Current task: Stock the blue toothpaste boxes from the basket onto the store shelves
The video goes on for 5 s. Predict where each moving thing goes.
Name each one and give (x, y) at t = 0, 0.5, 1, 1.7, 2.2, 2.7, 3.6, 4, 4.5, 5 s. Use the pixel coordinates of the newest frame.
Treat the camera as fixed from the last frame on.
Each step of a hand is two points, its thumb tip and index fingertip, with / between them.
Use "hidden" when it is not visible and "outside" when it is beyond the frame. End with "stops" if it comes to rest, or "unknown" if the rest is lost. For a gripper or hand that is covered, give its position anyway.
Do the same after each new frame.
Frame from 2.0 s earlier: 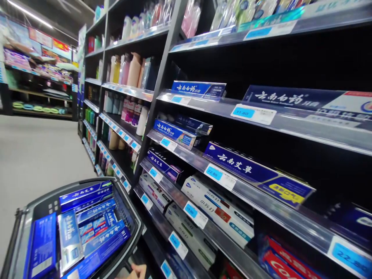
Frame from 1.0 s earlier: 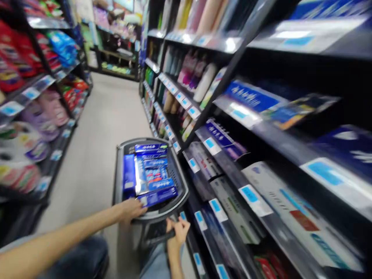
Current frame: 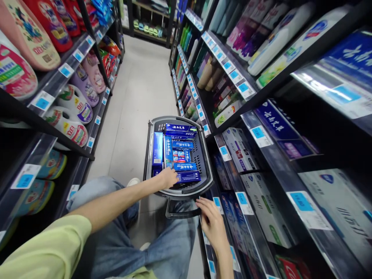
dark blue toothpaste box with pink label: (186, 177) (183, 174) (185, 173) (184, 158) (191, 161) (197, 163) (200, 147) stops
left hand: (173, 186)/(176, 181) (182, 187)/(184, 181) (167, 182)/(181, 168) (170, 157)/(172, 148) (169, 163)/(177, 154) (198, 163)/(195, 154) (191, 135)/(190, 138) (182, 128)/(189, 132) (177, 127)/(187, 133) (177, 127)/(188, 133)
right hand: (206, 212)/(195, 203) (190, 181)/(184, 169) (190, 181)/(194, 170) (193, 168)/(196, 162) (203, 164)/(203, 161) (211, 166)/(206, 160) (207, 163)/(201, 159) stops

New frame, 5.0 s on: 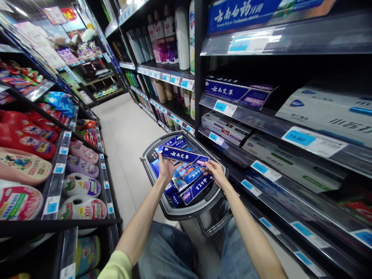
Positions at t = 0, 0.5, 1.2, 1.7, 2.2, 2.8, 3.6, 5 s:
dark blue toothpaste box with pink label: (185, 157) (186, 157) (186, 157) (206, 164) (198, 175) (195, 161) (194, 171) (199, 173)
left hand: (160, 152)/(173, 149) (160, 151)/(173, 149) (176, 151)/(176, 150) (204, 182)/(211, 177) (187, 155)/(184, 151) (179, 151)/(178, 151) (196, 166)/(196, 158) (198, 169)/(199, 166)
right hand: (205, 163)/(202, 163) (205, 163)/(202, 162) (205, 162)/(202, 162) (207, 165)/(202, 163) (200, 180)/(195, 164) (207, 163)/(209, 157) (201, 174)/(199, 166) (207, 172)/(208, 165)

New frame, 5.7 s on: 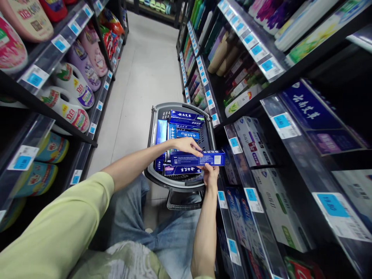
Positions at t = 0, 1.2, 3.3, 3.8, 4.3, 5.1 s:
dark blue toothpaste box with pink label: (198, 159) (205, 159) (242, 169) (233, 167) (225, 166) (225, 171)
left hand: (203, 156)/(202, 153) (198, 173)/(209, 148) unknown
right hand: (205, 162)/(208, 156) (206, 160)/(205, 164) (277, 199)/(269, 185) unknown

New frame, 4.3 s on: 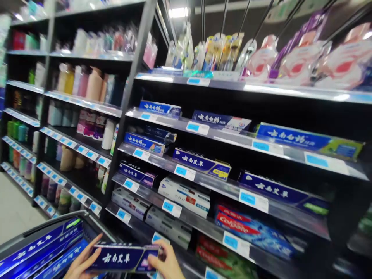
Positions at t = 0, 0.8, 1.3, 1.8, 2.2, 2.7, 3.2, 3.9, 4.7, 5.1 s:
dark blue toothpaste box with pink label: (123, 258) (127, 263) (124, 266) (132, 193) (143, 167) (142, 170) (146, 173) stops
teal-blue toothpaste box: hidden outside outside outside outside outside outside outside outside (91, 256)
left hand: (102, 245)/(104, 233) (102, 247)/(106, 238) (99, 247)/(103, 236) (86, 242)/(102, 237) (88, 245)/(106, 245) (88, 244)/(104, 249) outside/(82, 276) outside outside/(85, 267) (95, 251)/(90, 251)
right hand: (149, 263)/(153, 246) (151, 256)/(150, 253) (138, 278)/(140, 264) (152, 207)/(142, 192) (150, 174)/(151, 165) (153, 173)/(152, 177) (113, 230)/(105, 224) outside (100, 261)/(86, 264) (105, 270)/(117, 238)

